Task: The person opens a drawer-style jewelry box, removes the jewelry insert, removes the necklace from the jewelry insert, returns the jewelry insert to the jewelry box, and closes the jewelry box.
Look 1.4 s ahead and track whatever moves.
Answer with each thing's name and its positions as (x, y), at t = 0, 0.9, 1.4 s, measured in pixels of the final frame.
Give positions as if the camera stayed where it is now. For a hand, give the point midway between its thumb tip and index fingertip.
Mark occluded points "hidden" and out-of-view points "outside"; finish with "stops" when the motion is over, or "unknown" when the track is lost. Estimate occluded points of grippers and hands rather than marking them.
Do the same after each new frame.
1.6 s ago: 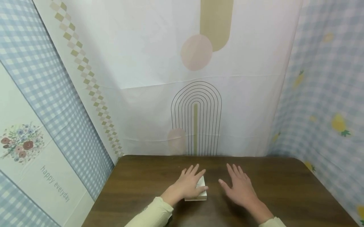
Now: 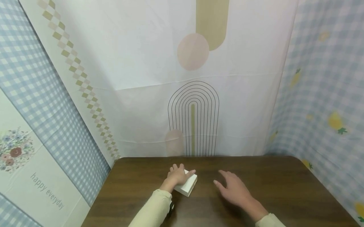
right hand: (218, 176) (197, 188) (196, 189)

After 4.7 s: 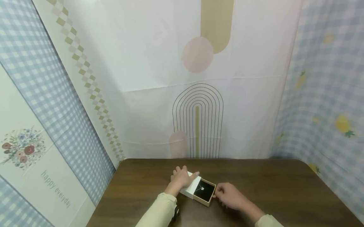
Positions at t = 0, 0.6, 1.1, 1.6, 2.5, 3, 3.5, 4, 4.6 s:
black square jewelry insert: (204, 191) (204, 191) (204, 191) (202, 192) (204, 191) (205, 190) (207, 188) (212, 183) (216, 175)
silver pendant necklace: (202, 189) (202, 189) (202, 189) (202, 189) (201, 189) (202, 188) (203, 184) (206, 181) (211, 173)
right hand: (217, 195) (217, 189) (209, 188) (209, 195) (207, 190) (208, 187) (210, 184) (216, 180) (221, 173)

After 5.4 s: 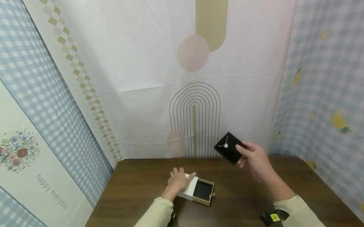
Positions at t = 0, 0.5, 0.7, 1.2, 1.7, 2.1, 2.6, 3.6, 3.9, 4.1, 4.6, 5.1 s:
black square jewelry insert: (230, 148) (234, 148) (235, 150) (239, 155) (234, 162) (230, 166) (225, 170) (217, 170) (216, 171) (217, 171) (218, 172) (219, 178)
silver pendant necklace: (226, 145) (229, 146) (230, 147) (234, 154) (229, 160) (224, 165) (221, 167) (215, 169) (215, 170) (217, 171) (219, 170) (220, 168)
left hand: (190, 171) (190, 171) (189, 170) (185, 171) (193, 174) (206, 174) (220, 173) (212, 173) (213, 173) (214, 174) (216, 176) (216, 179)
right hand: (236, 147) (239, 148) (240, 149) (243, 155) (239, 161) (234, 165) (230, 168) (231, 169) (225, 170) (221, 172) (220, 175) (222, 171)

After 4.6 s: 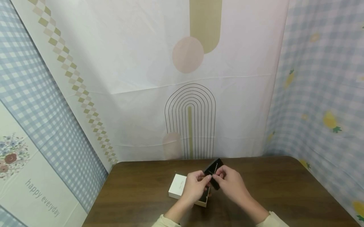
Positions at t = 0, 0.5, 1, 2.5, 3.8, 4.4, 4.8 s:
black square jewelry insert: (214, 173) (216, 179) (218, 188) (215, 198) (203, 198) (196, 191) (196, 190)
silver pendant necklace: (215, 171) (216, 169) (217, 172) (217, 171) (229, 163) (254, 156) (255, 168)
left hand: (213, 177) (213, 180) (212, 187) (206, 194) (199, 193) (191, 188) (190, 187)
right hand: (216, 176) (218, 172) (221, 167) (224, 157) (251, 144) (257, 143) (259, 146)

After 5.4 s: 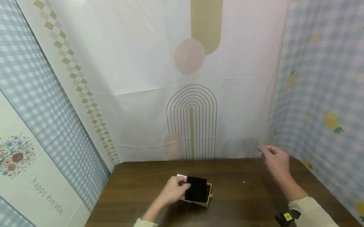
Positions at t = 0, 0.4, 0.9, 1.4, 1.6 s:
silver pendant necklace: (254, 166) (255, 174) (252, 181) stops
right hand: (259, 148) (261, 156) (258, 175) (254, 186) (254, 187)

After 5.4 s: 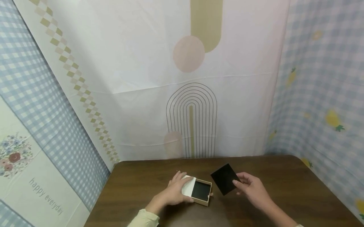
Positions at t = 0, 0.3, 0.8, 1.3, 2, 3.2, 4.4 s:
black square jewelry insert: (226, 179) (222, 182) (209, 191) (203, 190) stops
right hand: (233, 180) (230, 180) (215, 185) (210, 183) (207, 183) (205, 189) (212, 194)

